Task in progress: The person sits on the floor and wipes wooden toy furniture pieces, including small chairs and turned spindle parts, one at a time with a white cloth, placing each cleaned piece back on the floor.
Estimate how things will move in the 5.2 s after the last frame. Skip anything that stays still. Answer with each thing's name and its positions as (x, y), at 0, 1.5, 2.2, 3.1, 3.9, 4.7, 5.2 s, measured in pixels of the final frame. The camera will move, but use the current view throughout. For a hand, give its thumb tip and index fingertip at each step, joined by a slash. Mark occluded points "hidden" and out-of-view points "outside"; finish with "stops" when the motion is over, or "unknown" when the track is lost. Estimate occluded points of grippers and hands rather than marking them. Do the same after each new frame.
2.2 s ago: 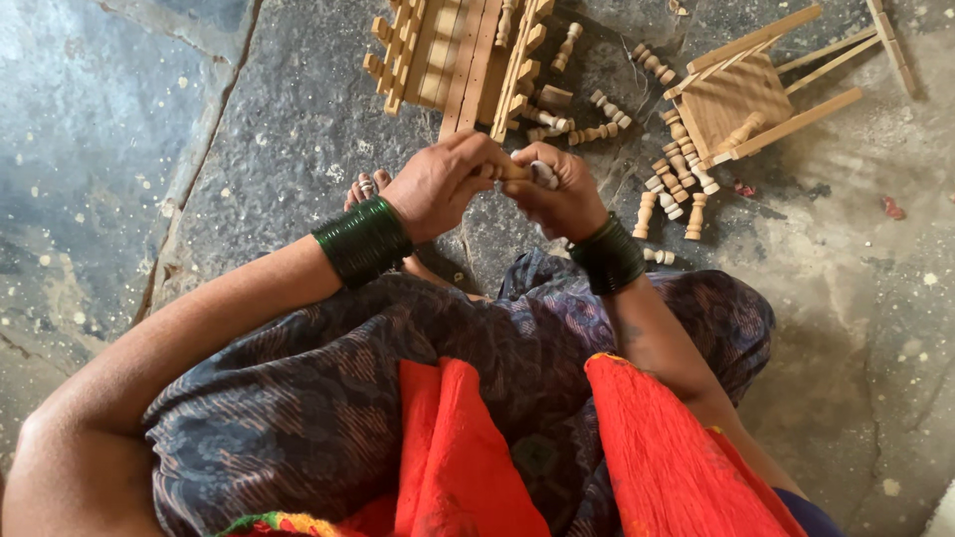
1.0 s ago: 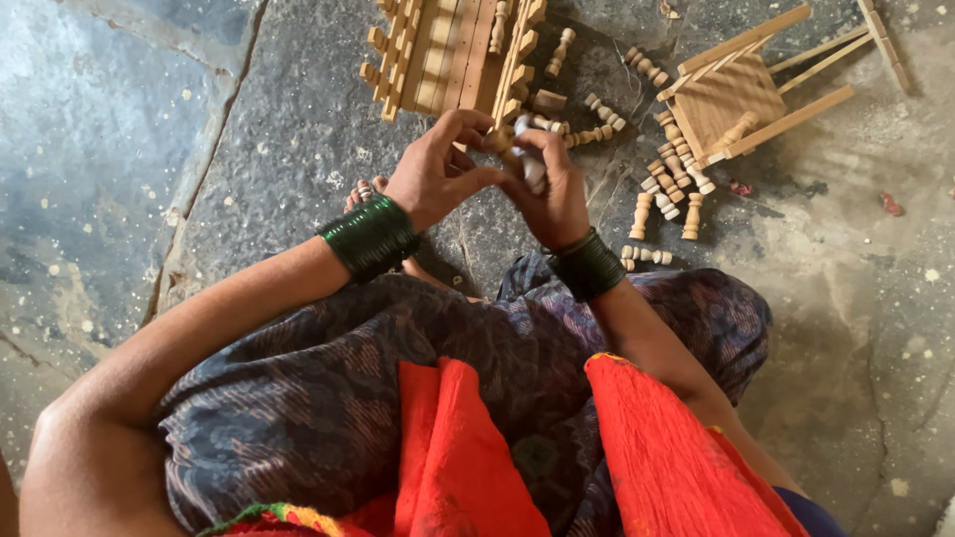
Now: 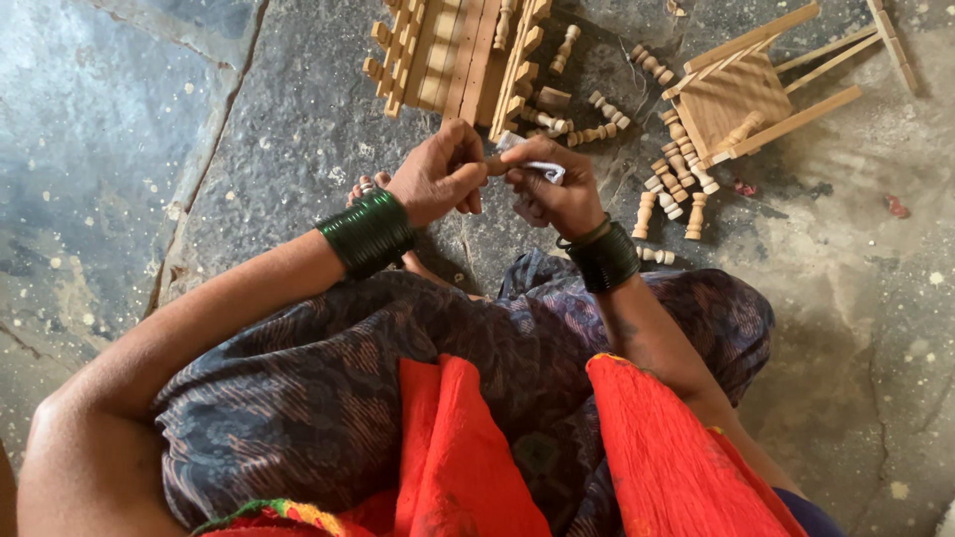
white cloth: (534, 161) (541, 182) (539, 169) (506, 152) (507, 154) (531, 167) (493, 207)
tan turned wooden spindle: (497, 164) (501, 168) (503, 156) (483, 153) (483, 157) (482, 152) (471, 155)
left hand: (480, 169)/(477, 161) (485, 173)/(487, 168) (478, 161)/(478, 150) (480, 170)/(466, 152) (478, 170)/(467, 128) (460, 146)/(454, 122) (434, 164)/(430, 107)
right hand: (514, 171)/(509, 157) (522, 150)/(511, 166) (518, 164)/(508, 150) (498, 174)/(506, 165) (493, 164)/(493, 156) (531, 160)/(527, 157) (484, 184)/(476, 173)

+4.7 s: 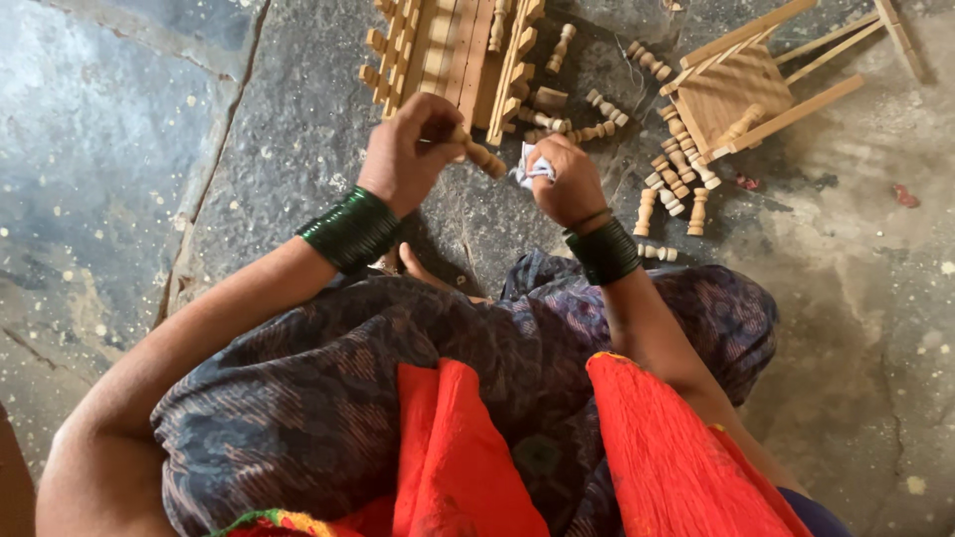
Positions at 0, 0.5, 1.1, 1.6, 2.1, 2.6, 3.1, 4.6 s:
white cloth: (531, 167) (494, 208) (649, 149) (668, 145) (639, 146) (622, 148) (619, 169) (543, 145)
tan turned wooden spindle: (479, 154) (479, 155) (716, 121) stops
pale turned wooden spindle: hidden hidden hidden hidden hidden hidden (616, 145) (511, 146)
left hand: (458, 148)/(452, 124) (434, 167)/(428, 111) (421, 207)/(433, 187) (426, 227)/(437, 199) (426, 223)/(438, 200) (426, 222)/(435, 206) (431, 223)/(438, 207) (486, 162)/(500, 137)
right hand: (531, 160)/(527, 157) (484, 185)/(476, 174) (715, 100)/(683, 103) (730, 116)/(697, 114) (693, 113)/(667, 111) (616, 126)/(665, 96) (607, 150)/(624, 140) (548, 132)/(540, 124)

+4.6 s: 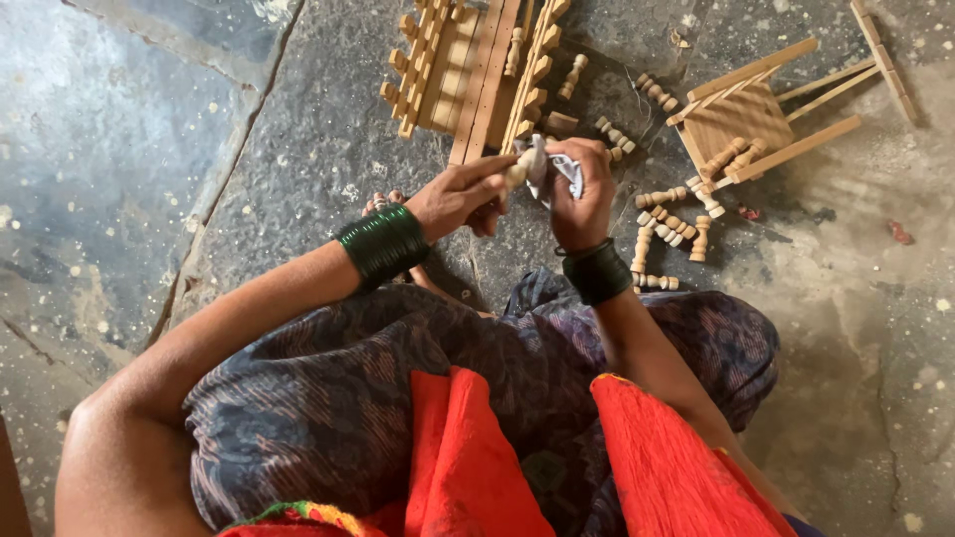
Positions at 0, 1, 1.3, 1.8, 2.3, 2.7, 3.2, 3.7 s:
white cloth: (552, 169) (570, 157) (517, 163) (528, 186) (560, 143) (536, 157) (552, 163) (539, 174)
pale turned wooden spindle: (521, 169) (529, 184) (491, 156) (508, 188) (487, 176) (498, 180) (516, 203) (500, 163)
left hand: (496, 182)/(510, 159) (527, 231)/(536, 145) (498, 200)/(488, 122) (503, 231)/(519, 150) (486, 205)/(492, 145) (502, 224)/(504, 136) (507, 247)/(519, 176) (517, 208)/(498, 113)
right hand: (557, 157)/(550, 149) (598, 155)/(594, 142) (516, 193)/(508, 161) (524, 197)/(522, 154) (580, 151)/(573, 128) (551, 161)/(554, 152) (546, 161)/(553, 163) (544, 185)/(541, 175)

